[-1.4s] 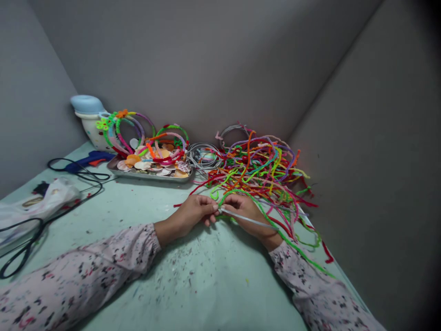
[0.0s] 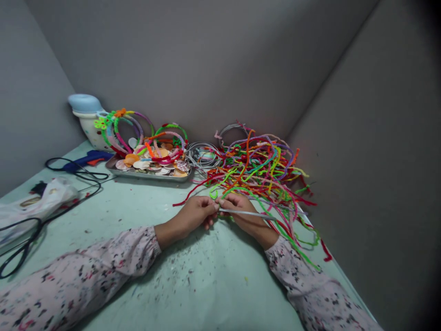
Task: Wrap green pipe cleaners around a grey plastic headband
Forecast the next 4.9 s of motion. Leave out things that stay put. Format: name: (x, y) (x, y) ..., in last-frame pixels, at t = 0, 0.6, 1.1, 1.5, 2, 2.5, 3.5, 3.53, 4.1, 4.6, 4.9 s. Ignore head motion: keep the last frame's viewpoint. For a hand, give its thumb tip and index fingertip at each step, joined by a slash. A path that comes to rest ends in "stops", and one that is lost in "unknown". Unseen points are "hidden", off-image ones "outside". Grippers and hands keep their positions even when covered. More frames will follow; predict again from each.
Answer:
grey plastic headband: (247, 213) (241, 202) (242, 195) (242, 190) (246, 190) (243, 196) (242, 199) (242, 199) (247, 199) (250, 203) (251, 203)
long green pipe cleaner: (270, 216) (255, 179) (257, 177) (262, 180) (246, 172) (243, 172) (242, 176) (242, 176) (238, 169) stops
left hand: (221, 206)/(217, 213) (212, 196)/(210, 202) (211, 195)/(208, 200) (212, 198)/(209, 203) (215, 201)/(210, 204) (211, 197)/(209, 200) (214, 202)/(212, 205) (214, 202)/(212, 205) (219, 198)/(216, 202) (217, 200)/(215, 203) (216, 200)/(217, 199)
right hand: (219, 199)/(221, 208) (228, 199)/(225, 197) (248, 181)/(254, 179) (256, 180)/(245, 164) (281, 166)/(260, 161) (230, 195)/(230, 190) (218, 202)/(219, 205) (218, 202)/(219, 206) (225, 195)/(224, 201) stops

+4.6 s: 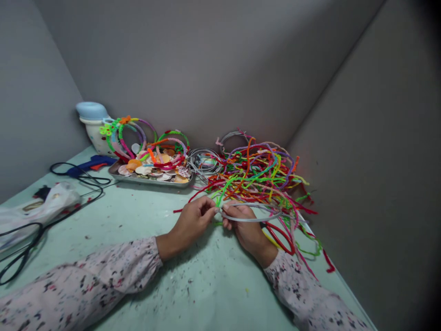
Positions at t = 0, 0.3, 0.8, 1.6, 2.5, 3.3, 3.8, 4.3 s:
grey plastic headband: (251, 212) (252, 213) (252, 215) (252, 216) (252, 217) (249, 222) (253, 219) (249, 216)
long green pipe cleaner: (239, 178) (240, 180) (242, 181) (245, 183) (250, 187) (250, 187) (250, 183) (251, 182)
right hand: (225, 204)/(223, 212) (225, 205)/(223, 212) (226, 205)/(223, 213) (225, 207)/(223, 214) (224, 207)/(224, 214) (230, 201)/(228, 206) stops

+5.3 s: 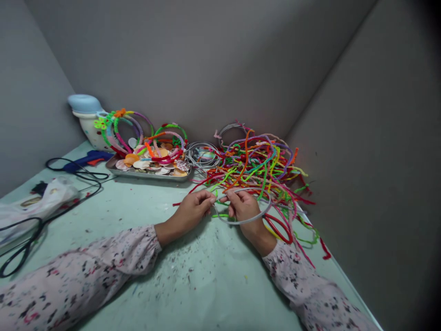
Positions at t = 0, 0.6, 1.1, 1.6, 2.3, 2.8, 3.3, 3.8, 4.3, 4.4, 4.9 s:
grey plastic headband: (246, 206) (227, 179) (204, 160) (224, 173) (227, 178) (234, 179) (242, 183) (247, 198) (246, 189) stops
long green pipe cleaner: (248, 174) (248, 175) (277, 243) (273, 266) (247, 279) (257, 276) (261, 283) (247, 281) (264, 272) (274, 258) (286, 215)
left hand: (217, 199)/(216, 205) (209, 189)/(207, 196) (212, 194)/(211, 196) (217, 201)/(214, 206) (219, 207)/(217, 215) (220, 204)/(219, 209) (218, 205)/(217, 201) (214, 203)/(215, 200) stops
right hand: (229, 190)/(226, 194) (232, 194)/(232, 194) (225, 197)/(220, 188) (223, 197)/(220, 195) (223, 197)/(219, 203) (227, 197)/(225, 197) (227, 196)/(225, 195) (225, 197)/(223, 198) (225, 196)/(222, 201) stops

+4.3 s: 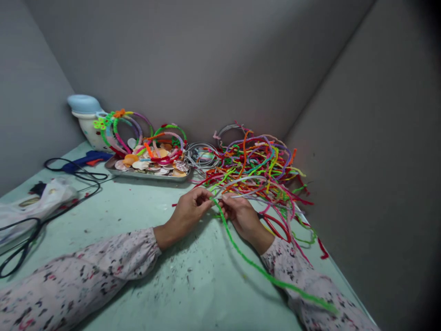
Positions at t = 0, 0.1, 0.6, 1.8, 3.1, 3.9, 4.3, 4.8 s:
grey plastic headband: (245, 189) (245, 190) (246, 191) (245, 193) (244, 196) (242, 198) (242, 195) (242, 193)
long green pipe cleaner: (262, 271) (272, 258) (284, 216) (281, 181) (283, 199) (273, 207) (273, 202) (265, 199)
left hand: (213, 202)/(213, 199) (213, 202)/(213, 199) (214, 202)/(212, 200) (215, 201)/(211, 203) (216, 200)/(214, 202) (213, 204)/(209, 204) (215, 200)/(213, 202) (212, 202)/(209, 207)

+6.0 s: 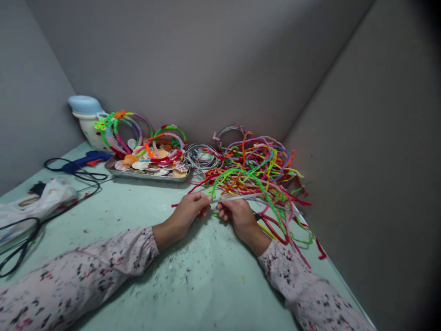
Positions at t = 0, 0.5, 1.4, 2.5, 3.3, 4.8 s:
grey plastic headband: (240, 197) (238, 207) (243, 202) (239, 199) (241, 206) (240, 204)
long green pipe cleaner: (255, 179) (254, 189) (259, 186) (256, 187) (256, 191) (252, 185)
left hand: (213, 197)/(209, 206) (209, 204)/(205, 208) (212, 198)/(213, 198) (213, 202)/(214, 202) (213, 202)/(215, 200) (213, 203)/(214, 204)

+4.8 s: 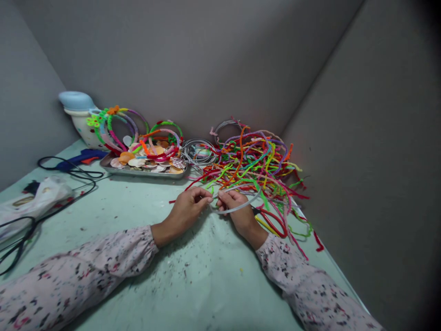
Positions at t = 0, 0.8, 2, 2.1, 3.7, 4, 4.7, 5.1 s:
grey plastic headband: (237, 199) (234, 193) (203, 160) (203, 161) (236, 187) (239, 187) (240, 190) (244, 203)
long green pipe cleaner: (249, 179) (248, 175) (250, 173) (255, 174) (256, 194) (222, 185) (210, 185) (235, 221)
left hand: (211, 199)/(212, 199) (211, 196)/(211, 201) (208, 186)/(204, 193) (210, 187)/(205, 195) (216, 199)/(213, 207) (216, 200)/(211, 209) (217, 202)/(213, 209) (215, 198)/(212, 205)
right hand: (219, 191)/(219, 201) (222, 188)/(219, 185) (218, 193)/(215, 200) (215, 196)/(212, 197) (223, 190)/(220, 195) stops

